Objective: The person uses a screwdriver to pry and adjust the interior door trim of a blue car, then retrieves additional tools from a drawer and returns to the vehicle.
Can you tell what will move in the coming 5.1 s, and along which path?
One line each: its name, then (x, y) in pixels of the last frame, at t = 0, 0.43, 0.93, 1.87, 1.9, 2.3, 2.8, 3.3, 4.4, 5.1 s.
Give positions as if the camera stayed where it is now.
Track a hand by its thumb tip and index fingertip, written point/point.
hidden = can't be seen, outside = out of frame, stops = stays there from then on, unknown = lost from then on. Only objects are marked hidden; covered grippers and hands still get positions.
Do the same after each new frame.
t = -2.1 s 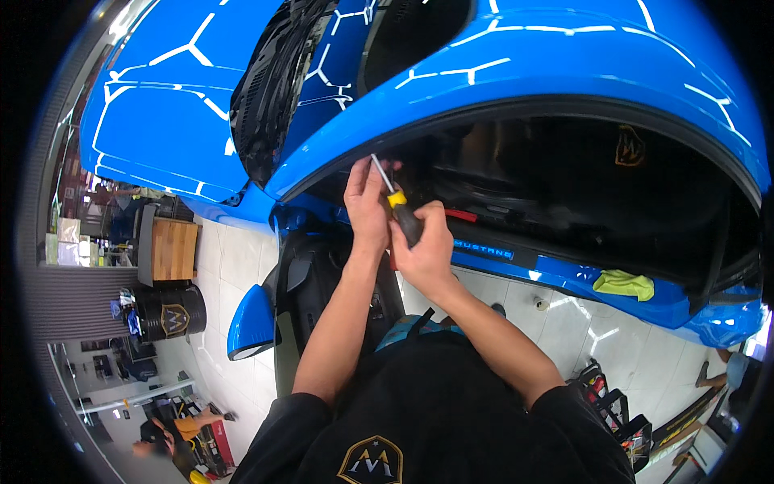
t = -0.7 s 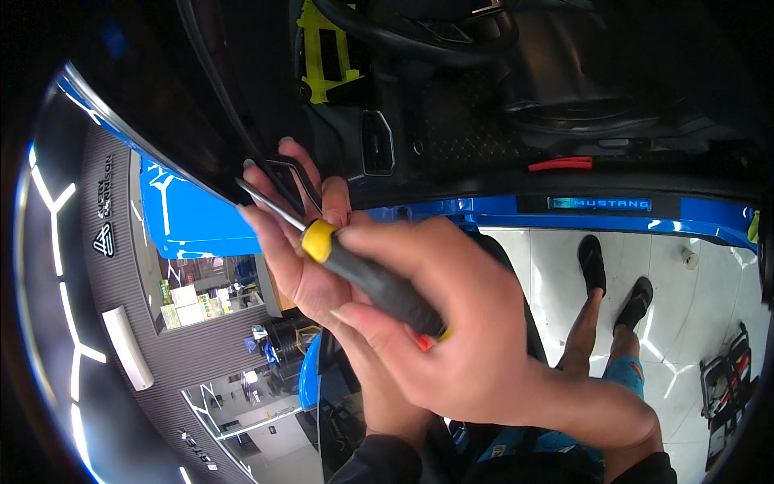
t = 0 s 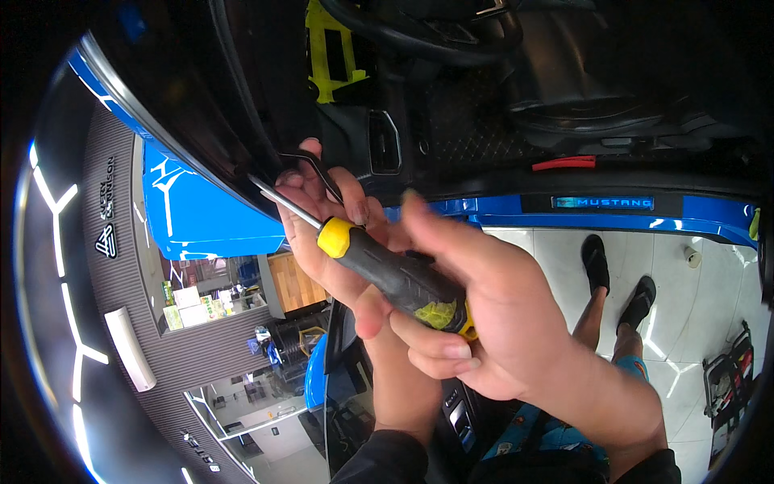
short black and yellow Stanley screwdriver: (360, 254) (361, 242) (347, 236) (381, 245) (389, 237) (589, 310) (659, 318) (691, 244) (678, 239) (675, 251)
red-handled trim pry tool: (335, 194) (411, 299) (335, 192) (349, 304) (343, 299) (491, 381) (618, 364) (676, 309) (670, 296) (662, 304)
left hand: (268, 203)/(289, 169) (273, 200)/(289, 172) (284, 188)/(298, 176) (267, 226)/(312, 183) (267, 226)/(316, 180) (403, 194)/(443, 189) (265, 191)/(296, 148) (255, 194)/(278, 138) (259, 186)/(284, 141) (270, 183)/(286, 138)
right hand: (405, 236)/(372, 249) (370, 267)/(369, 220) (365, 273)/(373, 229) (382, 269)/(388, 226) (387, 267)/(391, 225) (553, 323)/(580, 275) (627, 347)/(637, 337) (676, 282)/(680, 271) (671, 275)/(673, 269) (663, 280)/(668, 278)

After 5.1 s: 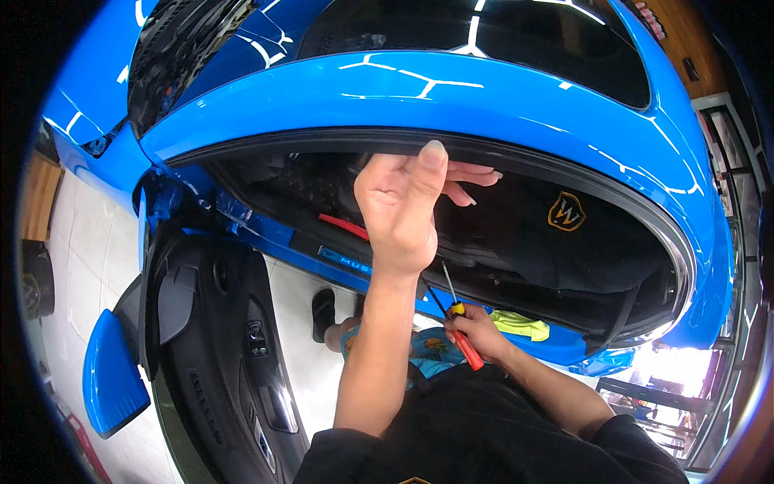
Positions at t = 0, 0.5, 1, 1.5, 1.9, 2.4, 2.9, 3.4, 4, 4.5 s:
short black and yellow Stanley screwdriver: (457, 309) (455, 311) (455, 323) (455, 421) (494, 464) (495, 466) hidden hidden hidden hidden
red-handled trim pry tool: (456, 332) (456, 336) (479, 361) (470, 434) (507, 465) (503, 463) (526, 478) stops
left hand: (432, 152)/(458, 147) (425, 148)/(432, 167) (363, 131)/(357, 125) (344, 96)/(355, 104) (383, 162)/(388, 176) (525, 273)/(520, 281) (561, 395)/(557, 395) (588, 418)/(585, 416) (595, 396)/(590, 394) (591, 392)/(585, 388)
right hand: (446, 323)/(449, 323) (443, 328)/(445, 327) (441, 330)/(436, 330) (454, 414)/(448, 412) (498, 457)/(495, 455) (497, 462)/(491, 462) (518, 450)/(519, 456) (476, 444)/(479, 443) (525, 430)/(522, 430) (538, 440)/(531, 443)

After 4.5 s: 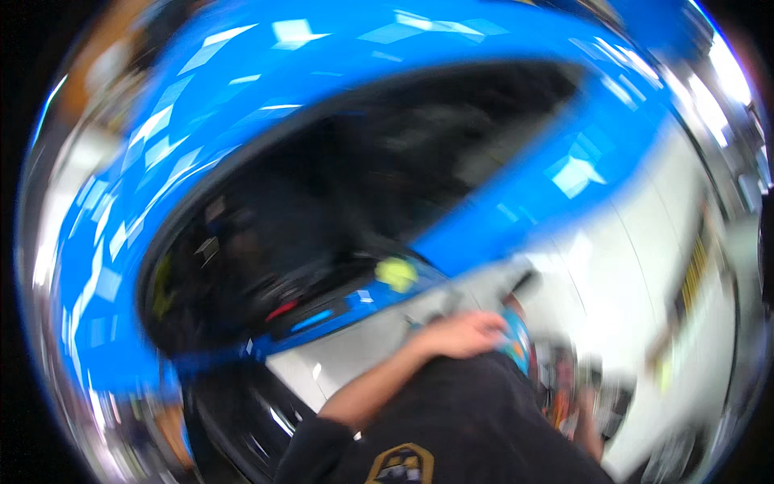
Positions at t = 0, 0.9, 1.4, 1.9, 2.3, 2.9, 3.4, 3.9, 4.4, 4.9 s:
short black and yellow Stanley screwdriver: hidden hidden (575, 442) (429, 430) (267, 433) (267, 424) (360, 442) (350, 438) (335, 430) (530, 451)
left hand: (500, 344)/(503, 333) (314, 388)/(312, 387) (313, 434)/(311, 429) (304, 429)/(305, 419) (213, 388)/(219, 381) (245, 397)/(255, 398) (328, 402)/(342, 408) (318, 402)/(331, 410) (320, 400)/(327, 407) (328, 367)/(336, 368)
right hand: (580, 377)/(579, 381) (562, 436)/(560, 437) (570, 442)/(572, 442) (432, 420)/(439, 405) (268, 435)/(266, 417) (285, 444)/(282, 421) (373, 458)/(365, 440) (362, 455)/(357, 439) (334, 441)/(339, 435) (533, 449)/(523, 448)

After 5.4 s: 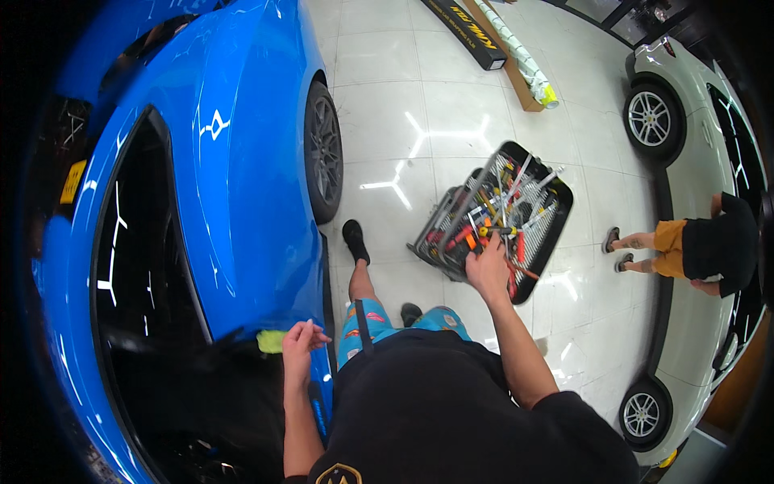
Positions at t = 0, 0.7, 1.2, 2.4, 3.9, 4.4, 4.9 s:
left hand: (310, 323)/(319, 330) (355, 47)/(361, 54) outside (216, 4)/(219, 5) (93, 115)/(95, 117) (97, 141)/(98, 140) (68, 203)/(69, 203)
right hand: (474, 253)/(498, 234) (458, 231)/(461, 238) (459, 2)/(462, 8) outside (123, 66)/(126, 65) (80, 134)/(82, 134) (62, 178)/(63, 180)

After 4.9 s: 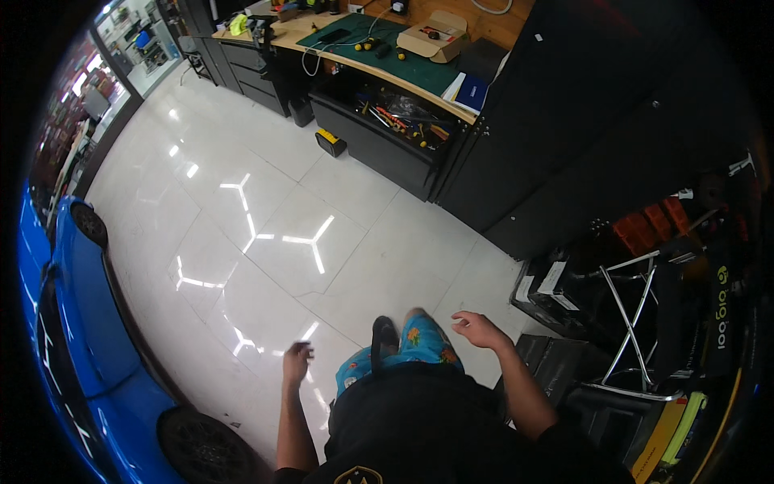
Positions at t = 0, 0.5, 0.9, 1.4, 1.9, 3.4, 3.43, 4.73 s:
black tool drawer: (385, 125) (385, 125) (367, 116) (361, 122) (362, 119) (372, 107) stops
left hand: (305, 350)/(309, 347) (287, 251)/(286, 246) (351, 125)/(349, 114) (359, 126)/(358, 111) (359, 123)/(357, 112) (355, 134)/(351, 120) stops
right hand: (456, 323)/(455, 314) (409, 165)/(411, 166) (385, 141)/(389, 132) (389, 149)/(392, 139) (386, 149)/(389, 138) (393, 106)/(403, 103) (389, 107)/(398, 101) (386, 126)/(384, 121)

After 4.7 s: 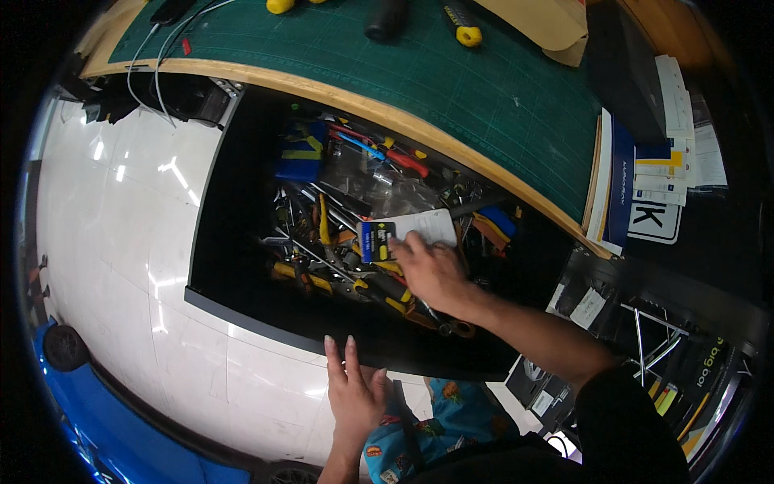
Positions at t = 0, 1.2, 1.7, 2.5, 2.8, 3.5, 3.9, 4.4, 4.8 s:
white and blue carded blister pack: (408, 235) (395, 250) stops
long black and yellow screwdriver: hidden (433, 187) (463, 263) (460, 234) (460, 183) (465, 173) (454, 172) (449, 167) (443, 165)
left hand: (382, 371)/(347, 339) (382, 373)/(350, 340) (353, 316)/(335, 281) (275, 300)/(287, 298) (328, 312)/(330, 312) (324, 314)/(327, 326) (325, 316)/(325, 327) (327, 317)/(326, 328) (331, 317)/(328, 331)
right hand: (409, 264)/(398, 242) (449, 198)/(450, 179) (485, 276)/(490, 255) (505, 242)/(476, 237) (507, 185)/(482, 187) (506, 184)/(484, 180) (492, 179)/(471, 180) (487, 178)/(472, 182) (438, 253)/(439, 251)

